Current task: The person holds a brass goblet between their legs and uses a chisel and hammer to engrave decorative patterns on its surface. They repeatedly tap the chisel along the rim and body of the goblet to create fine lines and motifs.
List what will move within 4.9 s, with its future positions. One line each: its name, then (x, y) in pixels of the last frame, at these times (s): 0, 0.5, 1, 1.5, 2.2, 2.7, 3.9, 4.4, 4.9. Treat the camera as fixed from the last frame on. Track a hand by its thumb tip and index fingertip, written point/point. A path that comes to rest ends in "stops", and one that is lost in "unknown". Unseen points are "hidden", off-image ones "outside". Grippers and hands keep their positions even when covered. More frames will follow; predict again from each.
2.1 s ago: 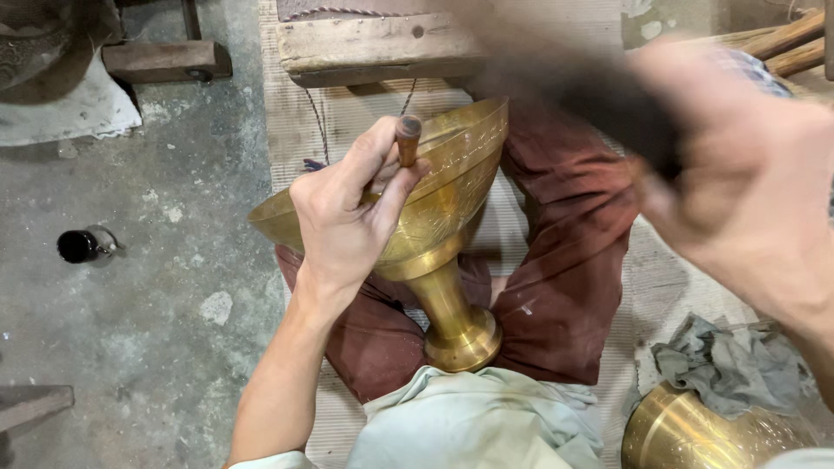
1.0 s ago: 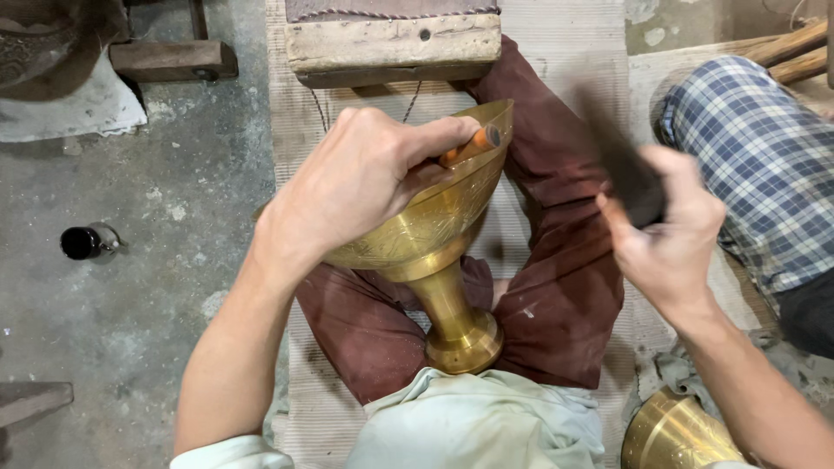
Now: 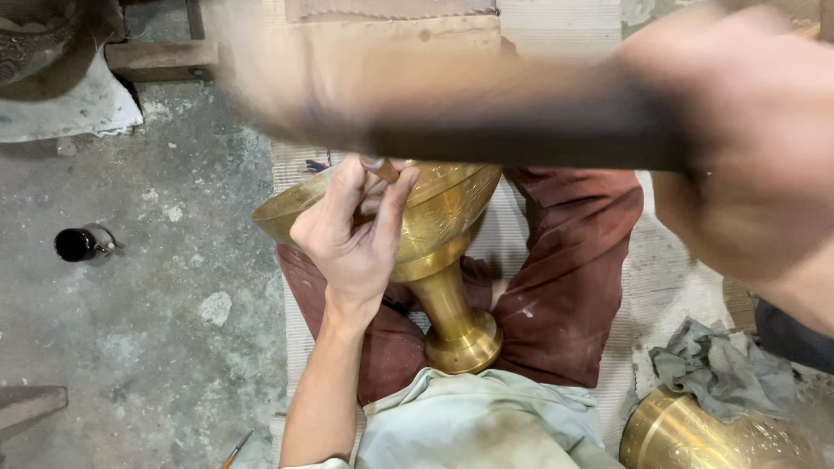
flat dark wooden mallet: (482, 104) (445, 93) (547, 94) (569, 177) (529, 211) (695, 169) (676, 159) (619, 238) (555, 235)
short orange-handled chisel: (383, 169) (368, 184) (410, 156) (466, 159) (462, 138) (478, 154) (455, 158) (474, 190) (471, 194)
left hand: (404, 169)/(382, 164) (395, 178)/(356, 169) (414, 162)/(416, 132) (458, 182)/(481, 140) (450, 171)/(473, 117) (458, 173)/(487, 131) (444, 183)/(463, 126) (445, 202)/(491, 173) (445, 205)/(487, 177)
right hand: (649, 123)/(596, 77) (628, 118)/(597, 97) (656, 141)/(619, 85) (615, 208)/(612, 176) (556, 260)/(561, 218) (584, 218)/(635, 189) (587, 224)/(625, 195) (559, 254)/(575, 246) (559, 262)/(576, 240)

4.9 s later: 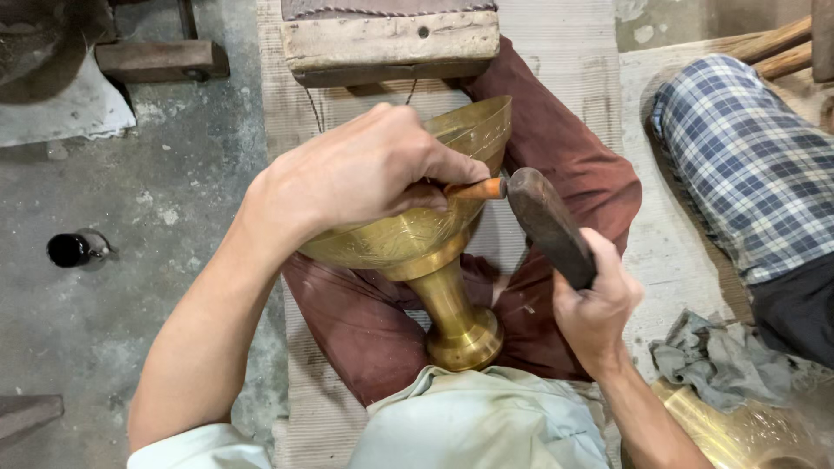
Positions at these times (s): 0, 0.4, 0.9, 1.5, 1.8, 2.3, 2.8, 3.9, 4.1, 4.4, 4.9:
flat dark wooden mallet: (554, 231) (587, 243) (551, 224) (570, 154) (648, 113) (620, 78) (567, 126) (634, 137) (564, 123) (579, 70) (459, 132)
short orange-handled chisel: (472, 190) (470, 196) (464, 187) (452, 155) (434, 151) (402, 158) (413, 154) (432, 159) (428, 157) (403, 158) (368, 189)
left hand: (446, 202)/(488, 174) (440, 201)/(491, 178) (435, 208)/(472, 172) (437, 179)/(458, 130) (427, 176)/(429, 131) (404, 177)/(395, 133) (422, 174)/(424, 128) (422, 179)/(432, 134) (422, 181)/(425, 135) (405, 175)/(401, 135) (386, 181)/(361, 167)
right hand: (558, 257)/(575, 236) (557, 253)/(583, 232) (569, 255)/(581, 230) (617, 183)/(624, 159) (619, 167)/(660, 126) (604, 140)/(607, 66) (624, 167)/(614, 134) (615, 167)/(644, 135) (628, 140)/(626, 111) (631, 138)/(615, 67) (624, 110)/(567, 68)

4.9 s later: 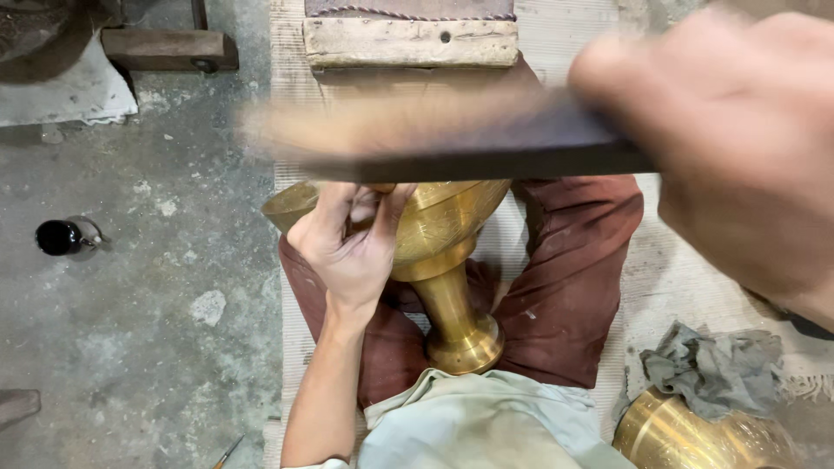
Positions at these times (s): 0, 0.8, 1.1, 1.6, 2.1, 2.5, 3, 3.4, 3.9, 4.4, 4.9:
flat dark wooden mallet: (482, 134) (515, 133) (556, 126) (578, 183) (551, 225) (696, 173) (564, 185) (675, 124) (567, 215) (605, 258) (555, 246)
short orange-handled chisel: (382, 188) (402, 171) (410, 164) (460, 169) (477, 178) (472, 158) (418, 163) (413, 167) (468, 189) (474, 213) (471, 213)
left hand: (400, 181)/(377, 166) (399, 177)/(379, 187) (420, 173)/(403, 152) (448, 190)/(470, 151) (456, 196)/(493, 167) (445, 183)/(487, 128) (420, 186)/(428, 131) (422, 184)/(416, 134) (450, 204)/(488, 169) (442, 210)/(494, 198) (444, 220)/(486, 199)
right hand: (644, 122)/(595, 78) (678, 115)/(602, 67) (689, 155)/(641, 86) (630, 212)/(634, 183) (569, 254)/(581, 227) (586, 225)/(634, 196) (583, 229)/(591, 185) (641, 180)/(650, 144) (600, 234)/(620, 215) (567, 256)/(595, 240) (577, 258)/(595, 243)

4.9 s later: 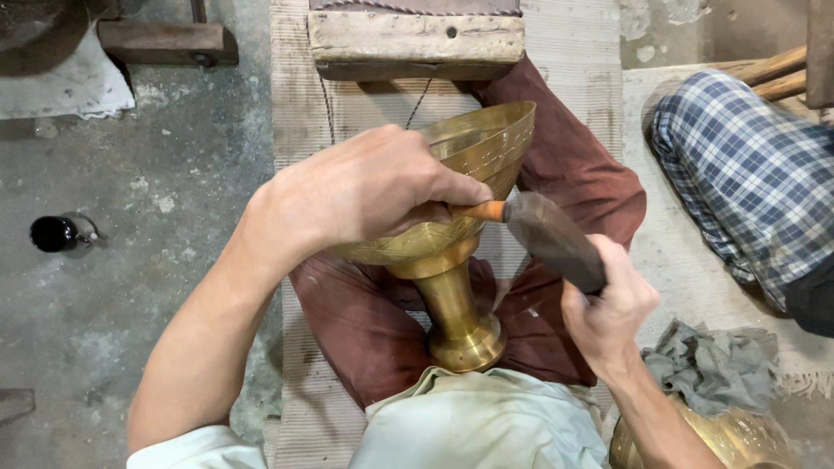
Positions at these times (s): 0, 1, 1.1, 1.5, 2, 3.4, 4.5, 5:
flat dark wooden mallet: (558, 244) (661, 149) (569, 159) (571, 126) (543, 140) (478, 78) (434, 96) (588, 181)
short orange-handled chisel: (477, 210) (441, 169) (435, 169) (415, 165) (413, 165) (390, 216) (409, 218) (547, 234)
long orange-handled chisel: outside outside outside outside outside outside (190, 386) (344, 180)
left hand: (450, 217)/(492, 196) (435, 188)/(452, 141) (431, 190)/(445, 142) (418, 182)/(417, 138) (413, 183)/(408, 137) (278, 402)/(272, 398) (194, 373)/(191, 358) (370, 168)/(377, 161)
right hand: (579, 256)/(597, 241) (630, 180)/(646, 152) (640, 178)/(633, 151) (621, 155)/(628, 104) (637, 159)/(635, 111) (475, 128)/(473, 97) (443, 146)/(457, 108) (546, 206)/(568, 189)

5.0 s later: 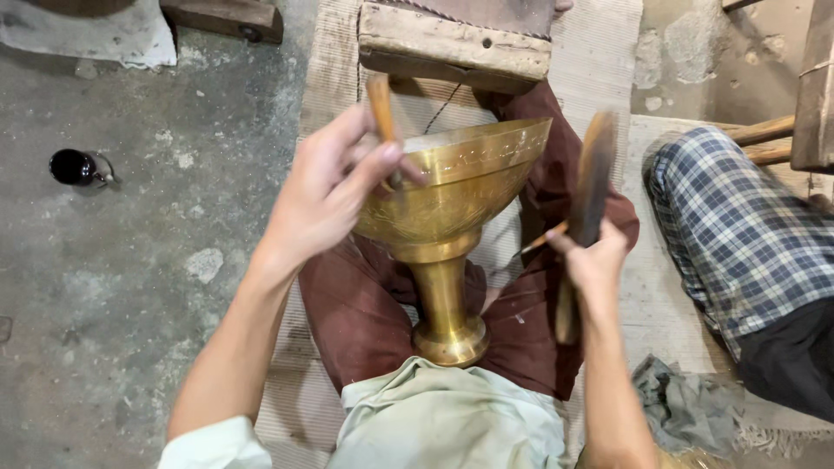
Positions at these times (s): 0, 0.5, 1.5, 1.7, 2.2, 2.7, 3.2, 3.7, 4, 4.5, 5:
flat dark wooden mallet: (586, 208) (553, 215) (589, 204) (557, 200) (646, 212) (603, 142) (572, 97) (533, 98) (574, 111) (515, 109) (574, 113)
short orange-handled chisel: (545, 238) (502, 217) stops
long orange-handled chisel: (384, 128) (424, 100) (469, 109) (476, 112) (484, 133) (431, 117) (388, 125) (348, 137) (340, 144) (359, 151) (412, 118)
left hand: (394, 147)/(400, 144) (442, 144)/(438, 99) (445, 162)/(475, 98) (448, 159)/(486, 104) (446, 168)/(483, 135) (438, 157)/(446, 104) (421, 147)/(398, 107) (406, 155)/(371, 149) (403, 157)/(368, 145) (405, 158)/(377, 147) (434, 152)/(426, 101)
right hand: (545, 226)/(567, 213) (525, 228)/(551, 216) (557, 253)/(582, 247) (563, 248)/(584, 229) (622, 235)/(660, 219) (701, 218)/(695, 173) (702, 122)/(698, 59) (690, 106)/(649, 53) (696, 117)/(669, 73) (676, 95)/(644, 36) (708, 160)/(712, 112)

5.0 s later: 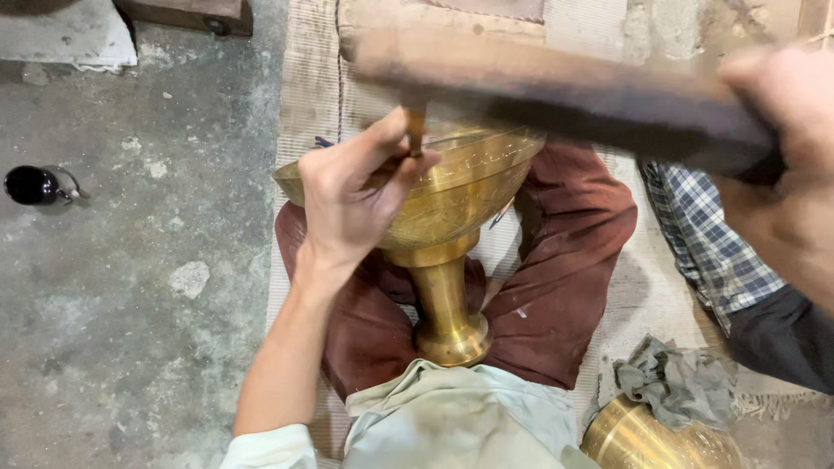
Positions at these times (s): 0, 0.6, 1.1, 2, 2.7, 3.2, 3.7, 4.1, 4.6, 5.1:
flat dark wooden mallet: (573, 102) (684, 192) (591, 206) (618, 176) (578, 165) (626, 157) (633, 239) (591, 249) (730, 258) (585, 239)
long orange-handled chisel: (416, 129) (497, 158) (485, 116) (504, 149) (430, 126) (472, 140) (496, 185) (496, 197) (470, 160) (485, 182)
left hand: (428, 150)/(418, 98) (449, 176)/(490, 146) (455, 162)/(488, 113) (452, 167)/(496, 136) (425, 164)/(428, 107) (444, 177)/(459, 131) (432, 186)/(487, 168) (427, 183)/(481, 181) (440, 185)/(464, 145) (437, 184)/(484, 163)
right hand: (714, 146)/(719, 96) (637, 227)/(671, 228) (560, 260)/(592, 253) (634, 233)/(657, 209) (658, 222)/(651, 189) (683, 223)/(715, 194) (631, 260)/(666, 251) (593, 271)/(619, 259) (610, 270)/(639, 262) (598, 273)/(624, 251)

